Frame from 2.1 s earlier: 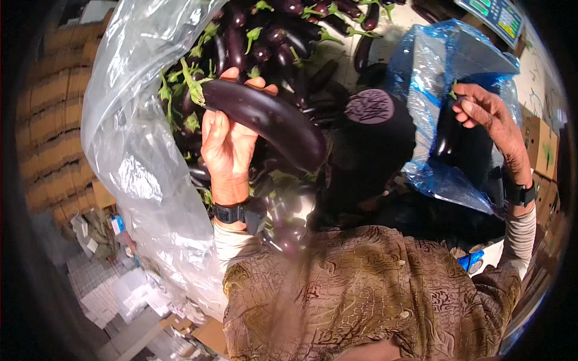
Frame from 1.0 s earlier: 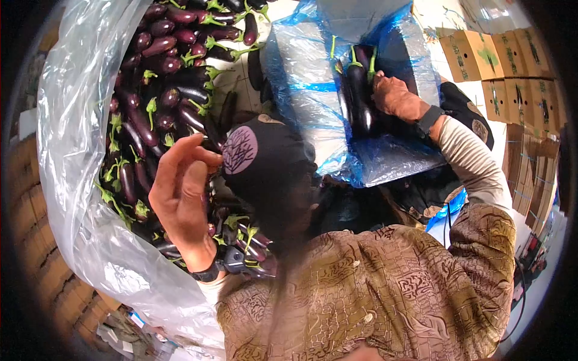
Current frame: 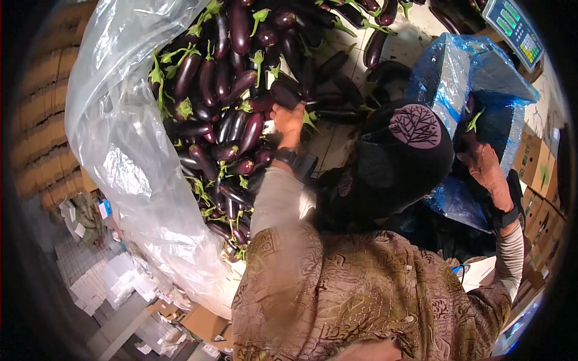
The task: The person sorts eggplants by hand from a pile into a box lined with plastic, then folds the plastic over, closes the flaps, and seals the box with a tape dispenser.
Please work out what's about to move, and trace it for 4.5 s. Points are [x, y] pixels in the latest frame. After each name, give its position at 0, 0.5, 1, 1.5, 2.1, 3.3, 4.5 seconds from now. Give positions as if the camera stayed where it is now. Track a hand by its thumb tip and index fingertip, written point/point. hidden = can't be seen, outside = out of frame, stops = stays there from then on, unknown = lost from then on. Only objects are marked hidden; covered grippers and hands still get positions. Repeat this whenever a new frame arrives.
dark purple eggplant: [468, 144] hidden hidden hidden hidden [466, 158] [466, 158]
plump dark eggplant: [285, 95] [276, 87] [389, 45] [525, 140] [540, 173] [531, 174] [491, 109]
left hand: [303, 101]/[278, 106] [269, 119]/[275, 105] [366, 114]/[360, 54] [468, 148]/[518, 100] [529, 170]/[537, 139] [505, 107]/[518, 103] [474, 97]/[475, 94]
right hand: [467, 156]/[465, 135] [470, 149]/[467, 129] [480, 165]/[477, 142] [526, 204]/[537, 130] [538, 213]/[538, 172] [523, 207]/[530, 170] [497, 136]/[503, 103]

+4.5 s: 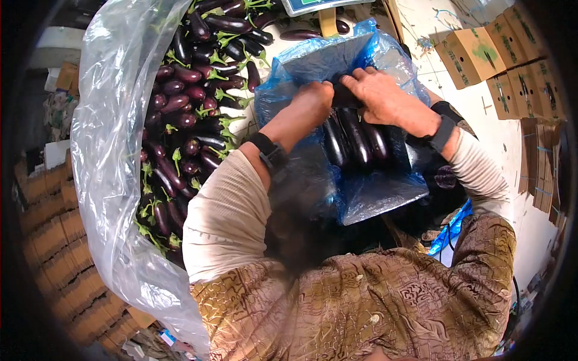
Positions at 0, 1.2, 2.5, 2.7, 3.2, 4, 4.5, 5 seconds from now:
plump dark eggplant: [343, 94] [336, 89] [338, 87] [336, 88] [338, 92] [363, 83] [364, 53] [345, 93]
left hand: [323, 100]/[325, 95] [319, 83]/[318, 62] [327, 98]/[329, 78] [322, 96]/[323, 76] [322, 97]/[323, 76] [345, 106]/[345, 75] [373, 125]/[348, 69] [324, 82]/[326, 63]
right hand: [367, 108]/[346, 78] [354, 99]/[336, 75] [326, 142]/[353, 115] [333, 160]/[349, 138] [341, 148]/[350, 136] [401, 82]/[356, 54] [361, 73]/[360, 64] [344, 112]/[343, 101]

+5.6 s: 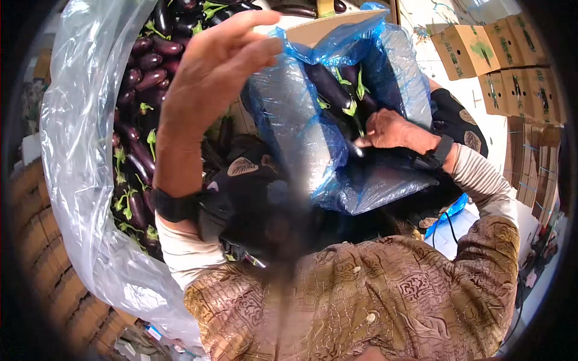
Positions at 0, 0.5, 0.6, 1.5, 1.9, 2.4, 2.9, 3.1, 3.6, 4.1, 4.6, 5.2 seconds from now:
eggplant with a green-scarred tip: hidden hidden hidden hidden [236, 251] [163, 235] [189, 229] [222, 267] [252, 252] [252, 252] [252, 252] hidden
purple eggplant: hidden hidden hidden [228, 235] [228, 235] [228, 235] [228, 235] [228, 235] [228, 235] [225, 238] [192, 265] [187, 251]
left hand: [273, 42]/[280, 23] [224, 176]/[226, 169] [241, 187]/[241, 180] [250, 252]/[232, 249] [221, 250]/[216, 245] [144, 277]/[143, 266] [146, 257]/[146, 249] [183, 265]/[184, 261] [253, 278]/[251, 273] [230, 259]/[212, 257] [194, 276]/[182, 268] [141, 302]/[139, 253]
right hand: [358, 143]/[376, 138] [342, 154]/[344, 155] [356, 151]/[346, 153] [347, 153]/[356, 147] [329, 186]/[336, 169] [315, 237]/[312, 216] [298, 243]/[293, 232] [311, 202]/[310, 197] [310, 164]/[298, 154] [330, 136]/[319, 124] [297, 187]/[296, 176] [262, 277]/[241, 239]

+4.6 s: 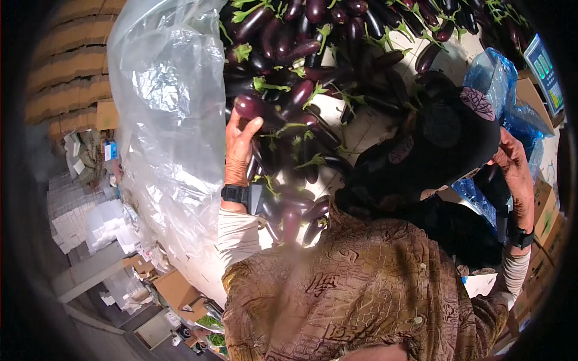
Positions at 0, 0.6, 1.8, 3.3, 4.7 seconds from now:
purple eggplant: [260, 111] [434, 81] [503, 136] hidden hidden
glossy purple eggplant: hidden hidden hidden [312, 76] [500, 137]
left hand: [260, 119]/[252, 101] [453, 22]/[453, 17] [353, 107]/[352, 102] [288, 56]/[323, 48] [511, 143]/[518, 112]
right hand: [489, 147]/[484, 141] [527, 168]/[521, 132] [501, 132]/[505, 144] [511, 132]/[509, 123] [503, 137]/[503, 127]

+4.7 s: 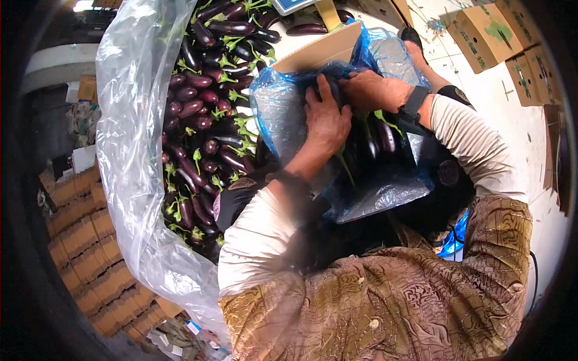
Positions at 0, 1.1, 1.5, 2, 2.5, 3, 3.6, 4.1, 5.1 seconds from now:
glossy purple eggplant: [334, 122] [323, 116] stops
blue plastic box liner: [343, 131] [344, 133] [336, 133] [338, 118] [323, 107] stops
left hand: [347, 109]/[320, 79] [315, 95]/[319, 78] [302, 74]/[306, 69] [259, 52]/[259, 52] [212, 129]/[216, 124] [302, 249]/[305, 248] [284, 235]/[280, 228] [283, 229]/[274, 217] [282, 185]/[278, 176]
right hand: [352, 99]/[345, 91] [368, 78]/[359, 71] [344, 52]/[335, 45] [315, 9]/[319, 11] [338, 46]/[334, 37] [335, 128]/[320, 104] [348, 130]/[322, 107] [353, 133]/[320, 113] [357, 138]/[320, 117]

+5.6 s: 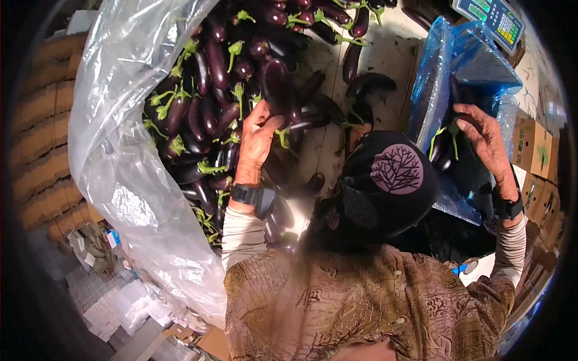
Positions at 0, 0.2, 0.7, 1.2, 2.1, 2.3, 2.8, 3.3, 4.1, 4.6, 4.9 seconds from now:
long-stemmed dark eggplant: [278, 88] [291, 59] [517, 163] [502, 168] [434, 149] [436, 143] stops
reddish-purple eggplant: hidden hidden hidden hidden hidden hidden [273, 80] [260, 59] [506, 153] [459, 145] [444, 142]
left hand: [281, 117]/[281, 96] [281, 95]/[293, 75] [461, 75]/[458, 37] [310, 132]/[311, 126] [268, 112]/[266, 108] [272, 94]/[268, 90] [286, 90]/[269, 84] [274, 74]/[250, 38] [423, 99]/[431, 76] [364, 110]/[363, 101] [350, 129]/[351, 119]
right hand: [461, 124]/[457, 110] [468, 122]/[461, 110] [511, 174]/[508, 159] [509, 167]/[496, 158] [431, 153]/[436, 139] [465, 187]/[466, 178] [464, 165]/[462, 155] [454, 161]/[449, 149] [526, 152]/[507, 125] [463, 130]/[462, 122] [446, 142]/[459, 131]

